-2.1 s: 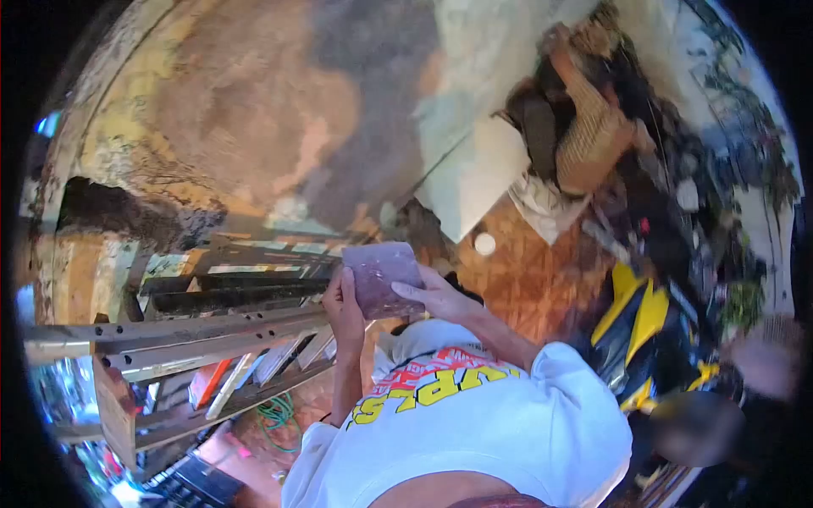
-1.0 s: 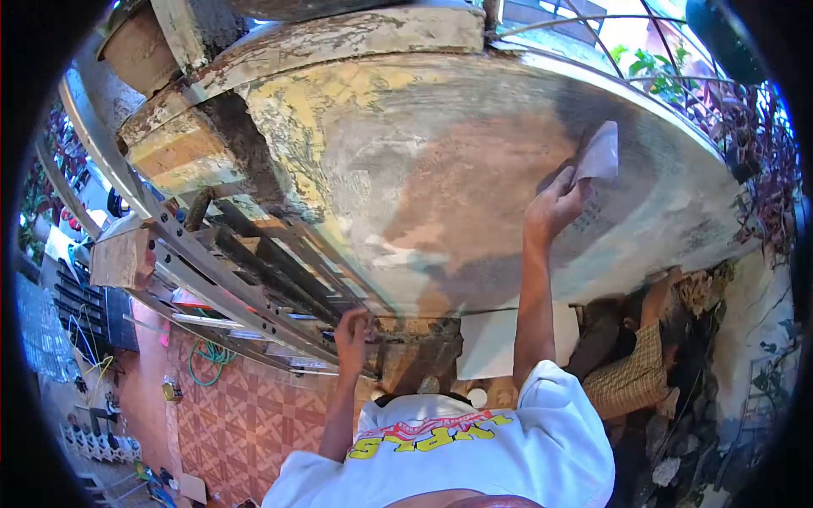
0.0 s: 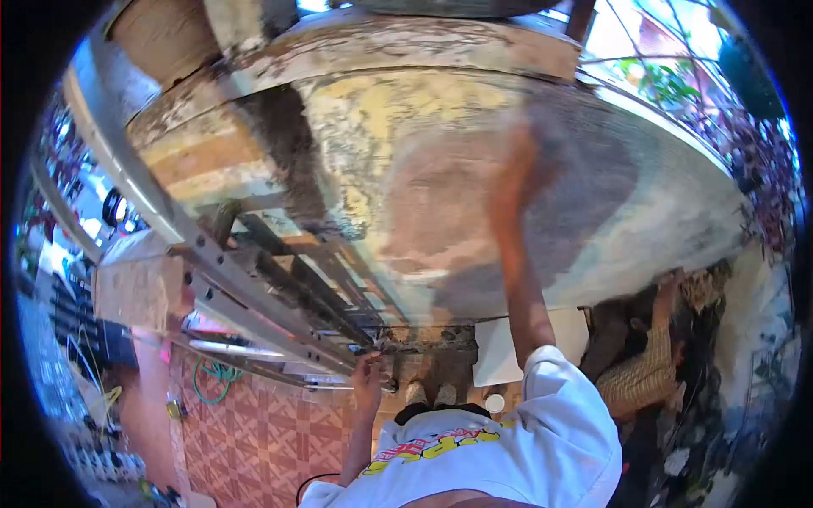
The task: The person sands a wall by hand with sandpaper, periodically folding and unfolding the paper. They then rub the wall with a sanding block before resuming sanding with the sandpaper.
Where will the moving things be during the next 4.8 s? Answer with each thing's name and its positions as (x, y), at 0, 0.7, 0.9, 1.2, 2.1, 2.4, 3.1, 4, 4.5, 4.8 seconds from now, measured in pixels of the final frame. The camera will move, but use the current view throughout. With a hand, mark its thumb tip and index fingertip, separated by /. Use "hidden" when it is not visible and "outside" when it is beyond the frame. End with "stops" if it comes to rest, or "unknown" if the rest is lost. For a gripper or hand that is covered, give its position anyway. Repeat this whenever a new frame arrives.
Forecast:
reddish-brown sandpaper sheet with printed back: (531, 152) (401, 149) (394, 172) (403, 143) (385, 103) (386, 95) (403, 176) (399, 235) (452, 259) (392, 299)
left hand: (375, 364)/(378, 354) (358, 389)/(359, 379) (357, 391)/(358, 382) (352, 389)/(353, 381) (353, 396)/(353, 387) (351, 400)/(351, 392) (397, 360)/(400, 351) (348, 370)/(317, 384) (336, 361)/(324, 361) (337, 362)/(320, 358)
right hand: (508, 155)/(519, 136) (382, 179)/(356, 159) (395, 196)/(362, 185) (405, 163)/(366, 148) (382, 139)/(342, 108) (384, 143)/(336, 133) (409, 206)/(384, 192) (406, 254)/(380, 244) (410, 255)/(399, 249) (397, 305)/(393, 299)

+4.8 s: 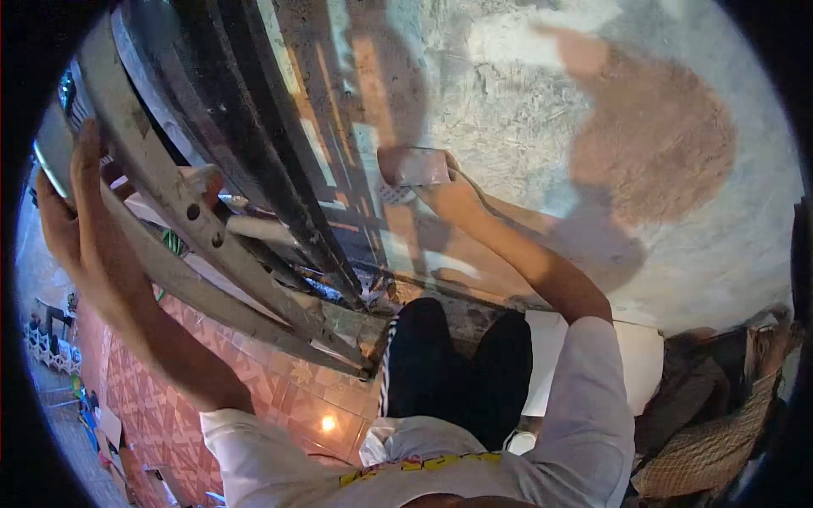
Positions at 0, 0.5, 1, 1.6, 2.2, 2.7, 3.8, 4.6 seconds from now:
reddish-brown sandpaper sheet with printed back: (414, 171) (368, 181) (367, 78) (424, 74) (364, 115) hidden (542, 235) (507, 298)
left hand: (92, 139)/(85, 128) (88, 144)/(87, 128) (89, 135)/(88, 122) (82, 134)/(81, 132) (82, 137)/(83, 126) (88, 137)/(89, 134) (498, 300)/(475, 233) (498, 333)/(485, 280)
right hand: (422, 188)/(418, 175) (386, 201)/(378, 184) (361, 136)/(353, 116) (447, 102)/(418, 80) (383, 135)/(373, 124) unknown

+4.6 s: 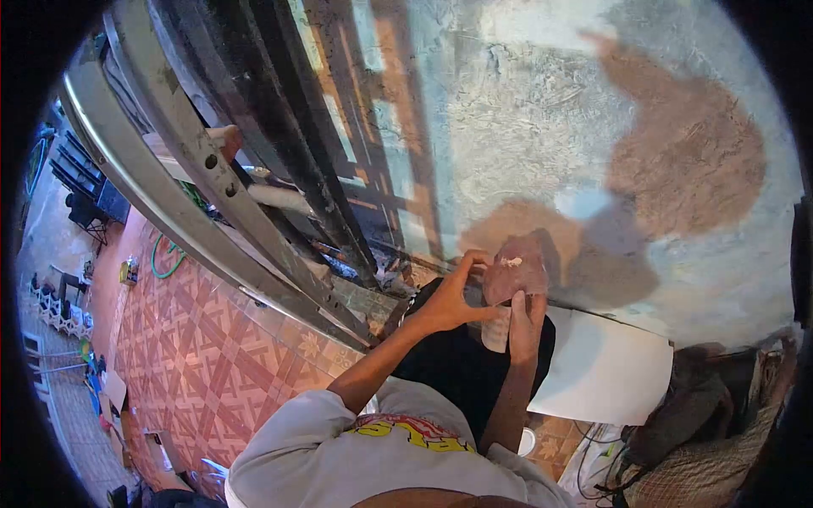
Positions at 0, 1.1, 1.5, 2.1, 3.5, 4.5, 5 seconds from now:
reddish-brown sandpaper sheet with printed back: (513, 279) (490, 315) (492, 314) (455, 293) (546, 315) (725, 247) (699, 214)
left hand: (501, 314)/(492, 259) (482, 294)/(492, 292) (478, 285)/(493, 289) (439, 267)/(464, 274) (526, 334)/(529, 303) (253, 293)/(204, 290) (245, 240)/(209, 234)
right hand: (516, 288)/(528, 267) (495, 285)/(530, 264) (509, 293)/(540, 270) (488, 286)/(499, 272) (544, 312)/(552, 288) (717, 219)/(739, 249) (686, 183)/(721, 202)

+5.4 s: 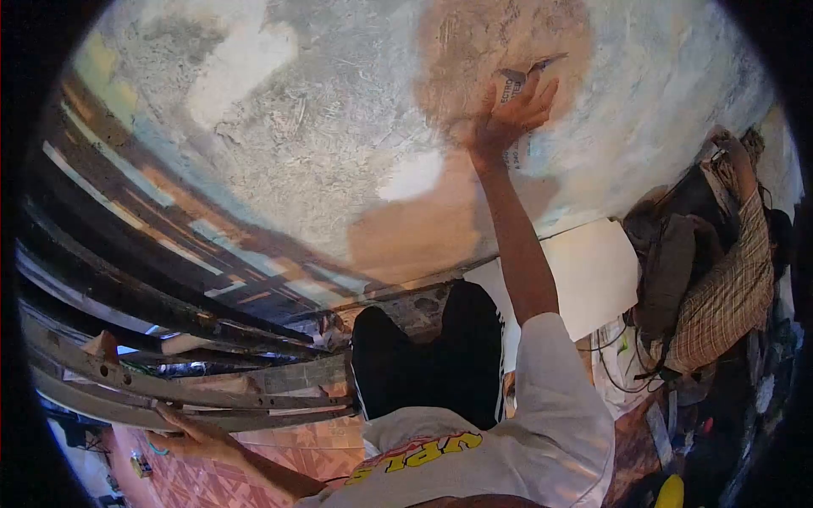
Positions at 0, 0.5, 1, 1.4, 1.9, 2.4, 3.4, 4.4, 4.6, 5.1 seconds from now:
reddish-brown sandpaper sheet with printed back: (521, 95) (523, 102) (530, 104) (532, 104) (347, 182) (381, 170) (431, 165) (328, 260) (302, 237) (291, 238)
left hand: (158, 407)/(144, 416) (160, 404)/(145, 414) (159, 405)/(146, 410) (159, 407)/(146, 410) (158, 407)/(144, 411) (158, 407)/(142, 410) (398, 338)/(397, 322) (414, 350)/(414, 334) (420, 349)/(420, 333) (413, 345)/(415, 333)
right hand: (488, 85)/(536, 73) (480, 88)/(542, 73) (485, 92)/(534, 82) (493, 90)/(530, 77) (351, 195)/(324, 178) (382, 191)/(377, 171) (401, 183)/(407, 157) (341, 263)/(319, 261) (315, 246)/(291, 245) (304, 236)/(280, 246)

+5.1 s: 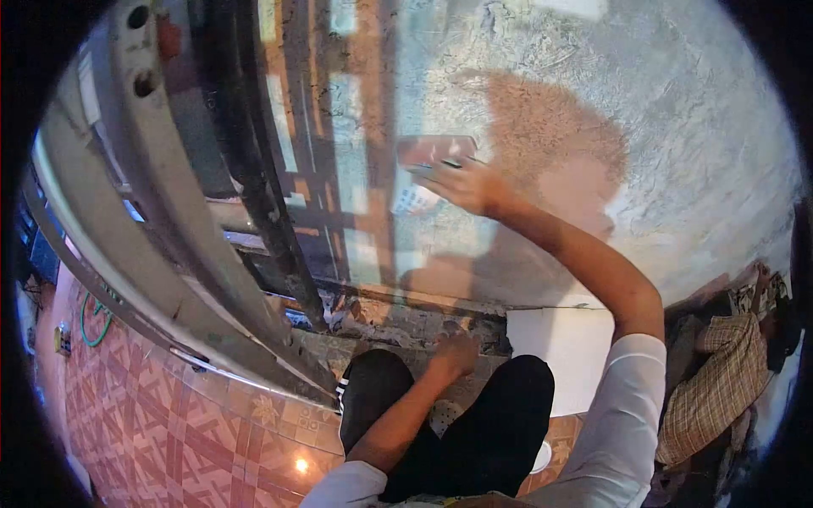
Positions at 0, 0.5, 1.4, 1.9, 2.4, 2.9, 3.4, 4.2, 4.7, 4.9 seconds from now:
reddish-brown sandpaper sheet with printed back: (432, 169) (442, 117) (494, 37) (474, 54) (486, 37) (456, 45) outside (450, 89) (453, 94) (452, 97)
left hand: (466, 356)/(469, 345) (469, 360)/(473, 347) (474, 362)/(475, 346) (467, 364)/(470, 347) (464, 363)/(468, 345) (462, 360)/(463, 348) (467, 342)/(468, 330) (170, 365)/(139, 363) (137, 191)/(89, 198) (135, 197)/(89, 203)
right hand: (445, 175)/(414, 169) (480, 113)/(439, 97) (484, 91)/(449, 68) (494, 106)/(467, 83) (483, 99)/(462, 71) (488, 88)/(458, 65) (523, 17)/outside (492, 103)/(455, 81) (495, 126)/(460, 103) (492, 127)/(458, 102)

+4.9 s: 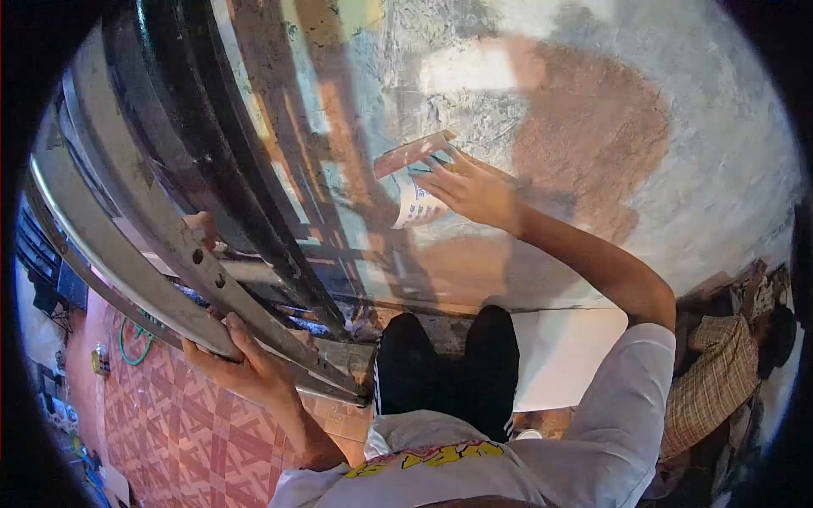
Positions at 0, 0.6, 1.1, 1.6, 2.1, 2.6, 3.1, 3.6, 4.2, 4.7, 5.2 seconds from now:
reddish-brown sandpaper sheet with printed back: (415, 175) (412, 177) (413, 178) (413, 177) (413, 177) (414, 178) outside (579, 14) outside (465, 9) (433, 186)
right hand: (449, 196)/(420, 180) (428, 200)/(399, 177) (426, 198)/(396, 175) (425, 206)/(397, 177) (426, 203)/(397, 176) (427, 201)/(397, 174) outside (513, 63)/(514, 23) outside (465, 66)/(432, 38) (454, 198)/(432, 178)

